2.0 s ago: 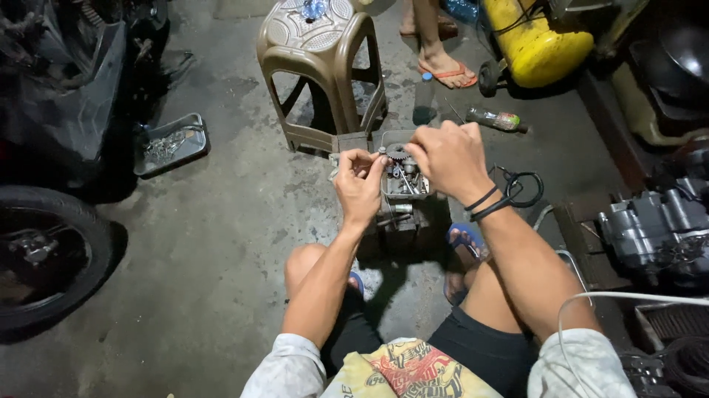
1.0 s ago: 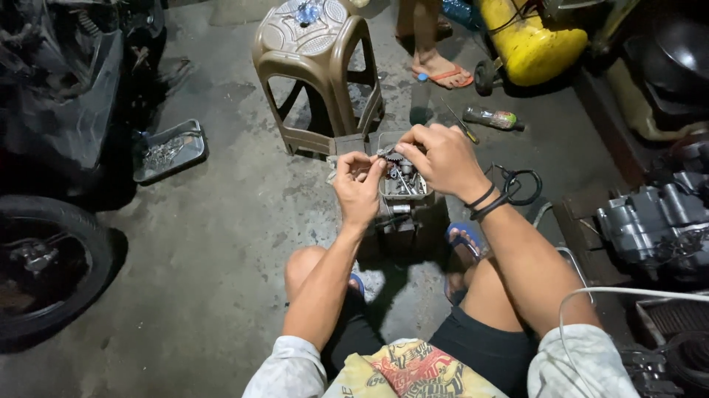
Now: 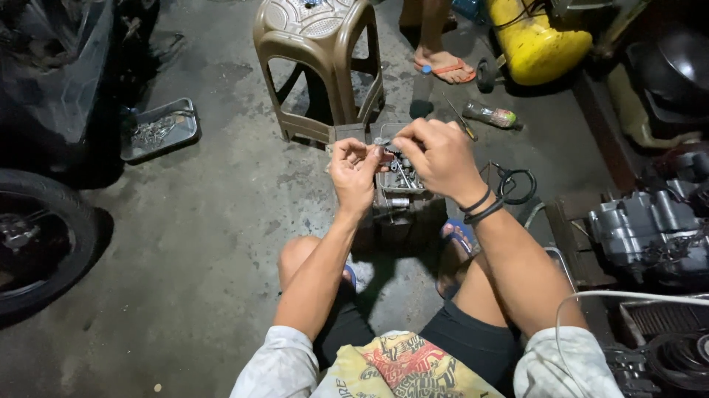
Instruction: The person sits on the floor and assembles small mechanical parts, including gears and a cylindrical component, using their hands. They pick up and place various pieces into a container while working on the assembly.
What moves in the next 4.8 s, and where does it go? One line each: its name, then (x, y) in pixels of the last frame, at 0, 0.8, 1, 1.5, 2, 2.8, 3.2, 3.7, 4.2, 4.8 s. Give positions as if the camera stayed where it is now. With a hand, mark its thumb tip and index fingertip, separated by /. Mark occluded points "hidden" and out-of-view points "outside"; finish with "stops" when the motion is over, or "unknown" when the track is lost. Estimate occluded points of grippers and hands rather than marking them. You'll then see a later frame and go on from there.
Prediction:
thin metal hand tool: (390, 144) (390, 141) (393, 139) (405, 133) (409, 132) (412, 139) (402, 140) (398, 141) (399, 145) (403, 148)
left hand: (376, 149)/(361, 147) (377, 148)/(362, 149) (378, 148)/(363, 147) (384, 154)/(369, 147) (385, 152)/(384, 139) (376, 148)/(372, 136) (381, 150)/(374, 139) (383, 151)/(378, 138) (387, 152)/(385, 140) (383, 153)/(392, 149)
right hand: (398, 137)/(401, 138) (398, 138)/(406, 139) (398, 135)/(405, 135) (414, 130)/(420, 130) (419, 131)/(422, 132) (422, 140)/(426, 138) (411, 140)/(413, 137) (406, 140)/(411, 137) (408, 146)/(409, 144) (409, 150)/(412, 148)

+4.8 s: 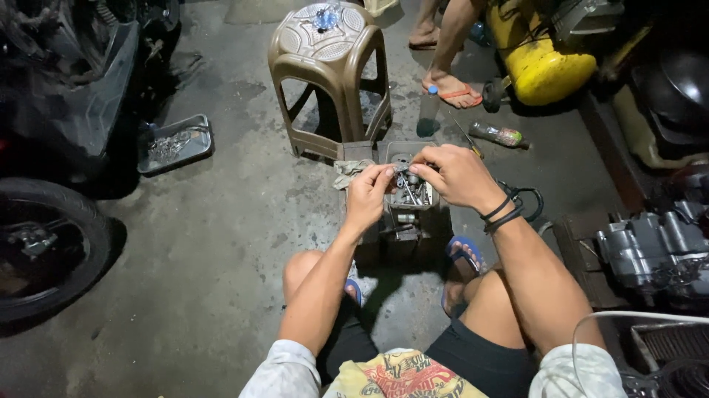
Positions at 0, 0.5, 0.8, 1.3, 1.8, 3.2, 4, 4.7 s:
left hand: (389, 170)/(397, 166) (393, 172)/(392, 161) (386, 169)/(386, 159) stops
right hand: (413, 167)/(416, 166) (421, 163)/(423, 161) (423, 161)/(423, 163) (416, 166)/(419, 165) (416, 168)/(419, 163) (414, 166)/(417, 163) (407, 168)/(407, 165) (422, 157)/(427, 155)

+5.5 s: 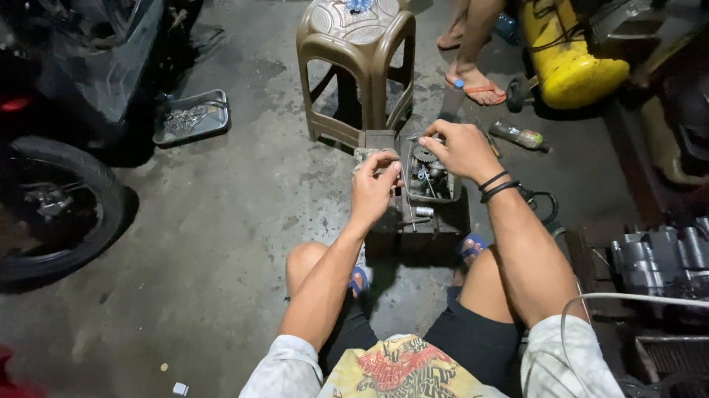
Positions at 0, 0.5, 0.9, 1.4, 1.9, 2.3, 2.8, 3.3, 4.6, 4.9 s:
thin metal hand tool: (418, 138) (425, 140) (437, 142) (434, 145) (430, 145) (423, 155) (426, 152) (423, 156) (427, 151) (430, 147)
left hand: (397, 163)/(396, 158) (402, 162)/(403, 156) (403, 160)/(405, 157) (399, 161)/(395, 151) (399, 160)/(398, 146) (402, 164)/(402, 152) (404, 164)/(399, 150) (406, 170)/(397, 146) (404, 163)/(409, 151) (404, 163)/(403, 145)
right hand: (424, 139)/(425, 137) (428, 145)/(429, 140) (443, 145)/(441, 140) (438, 151)/(437, 140) (437, 151)/(436, 143) (427, 157)/(430, 155) (432, 152)/(435, 149) (431, 157)/(436, 156) (433, 153)/(436, 149) (436, 151)/(440, 147)

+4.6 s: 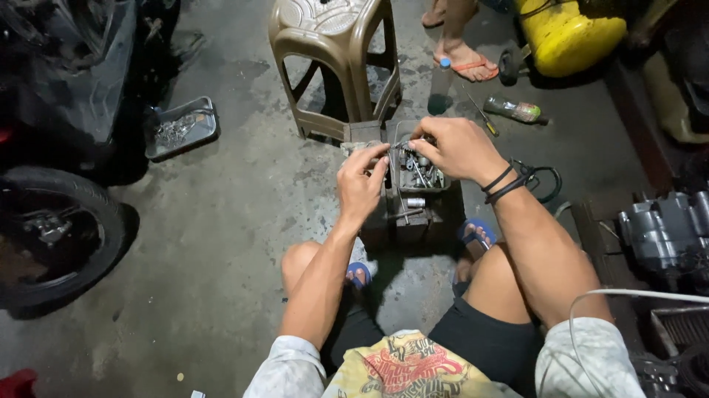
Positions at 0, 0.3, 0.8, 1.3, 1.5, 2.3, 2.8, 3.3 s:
thin metal hand tool: (407, 143) (409, 138) (402, 139) (412, 131) (410, 136) (476, 136) (483, 158) (470, 160)
long metal bolt: (388, 174) (386, 173) (390, 172) (392, 171) (395, 171) (420, 174) (421, 169) hidden
left hand: (385, 158)/(387, 144) (385, 157)/(380, 139) (388, 155)/(386, 144) (389, 155)/(387, 144) (392, 156)/(390, 145) (414, 175)/(419, 165) (413, 158)/(410, 158) (433, 176)/(442, 166)
right hand: (413, 144)/(417, 139) (416, 141)/(420, 136) (412, 138)/(413, 135) (418, 131)/(420, 126) (417, 138)/(422, 134) (483, 140)/(484, 134) (490, 161)/(488, 155) (477, 164)/(479, 157)

